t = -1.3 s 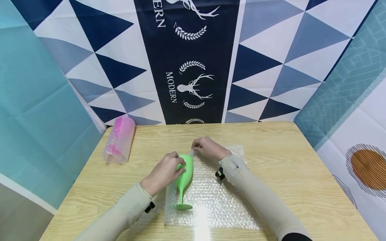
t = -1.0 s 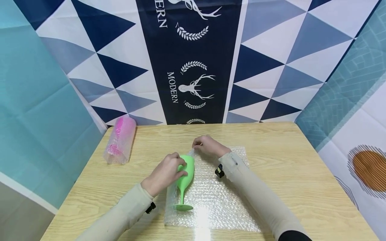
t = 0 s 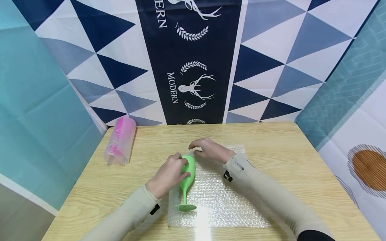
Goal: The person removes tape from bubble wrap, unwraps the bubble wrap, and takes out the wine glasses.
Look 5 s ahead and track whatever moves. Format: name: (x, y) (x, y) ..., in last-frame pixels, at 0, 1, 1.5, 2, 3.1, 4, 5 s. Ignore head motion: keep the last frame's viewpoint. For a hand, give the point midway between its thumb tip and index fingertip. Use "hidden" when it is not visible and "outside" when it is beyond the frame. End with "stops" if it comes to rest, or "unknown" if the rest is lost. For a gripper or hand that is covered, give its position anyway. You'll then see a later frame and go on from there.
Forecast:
left hand: (195, 171) (194, 171) (193, 171) (193, 171) (190, 167) (174, 178) (172, 188)
right hand: (197, 151) (194, 155) (195, 152) (193, 150) (201, 162) (203, 163) (207, 169)

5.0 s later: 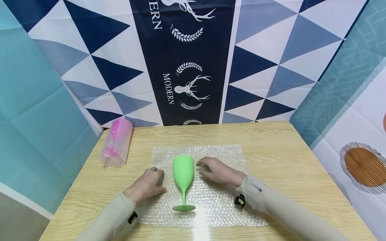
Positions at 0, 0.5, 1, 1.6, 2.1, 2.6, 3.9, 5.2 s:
green plastic wine glass: (183, 179) (183, 179) (183, 179) (182, 180) (181, 177) (181, 170) (201, 150) (207, 135)
left hand: (169, 189) (170, 183) (170, 184) (170, 184) (170, 185) (171, 183) (172, 178) (176, 180)
right hand: (204, 170) (199, 186) (193, 196) (189, 200) (189, 196) (190, 190) (205, 163) (212, 147)

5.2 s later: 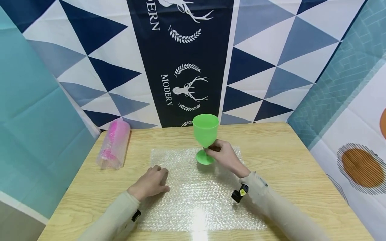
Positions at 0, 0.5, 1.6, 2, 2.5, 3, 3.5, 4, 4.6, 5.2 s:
green plastic wine glass: (206, 136) (210, 131) (213, 130) (211, 126) (209, 125) (208, 125) (209, 124) (210, 125) (209, 123) (208, 122)
right hand: (211, 148) (213, 143) (215, 140) (213, 137) (211, 137) (211, 136) (212, 135) (212, 136) (213, 133) (212, 132)

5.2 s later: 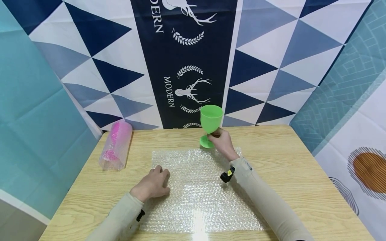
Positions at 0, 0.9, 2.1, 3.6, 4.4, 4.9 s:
green plastic wine glass: (210, 124) (211, 120) (208, 117) (204, 120) stops
right hand: (214, 134) (214, 131) (213, 127) (209, 129) stops

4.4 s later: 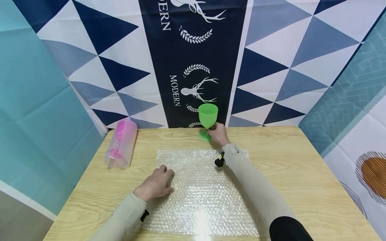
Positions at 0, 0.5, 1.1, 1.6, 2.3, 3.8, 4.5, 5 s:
left hand: (180, 183) (180, 184) (180, 184) (180, 184) (180, 183) (177, 183) (156, 193) (158, 203)
right hand: (214, 129) (215, 128) (218, 131) (222, 137) (245, 156) (264, 189) stops

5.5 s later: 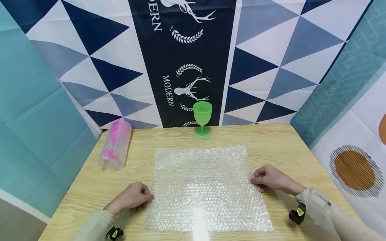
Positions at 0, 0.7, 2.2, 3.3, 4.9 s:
clear bubble wrap sheet: (204, 185) (214, 182) (239, 173) (249, 168) (252, 167)
left hand: (157, 200) (168, 198) (194, 186) (206, 181) (212, 184)
right hand: (258, 183) (268, 179) (293, 170) (303, 164) unknown

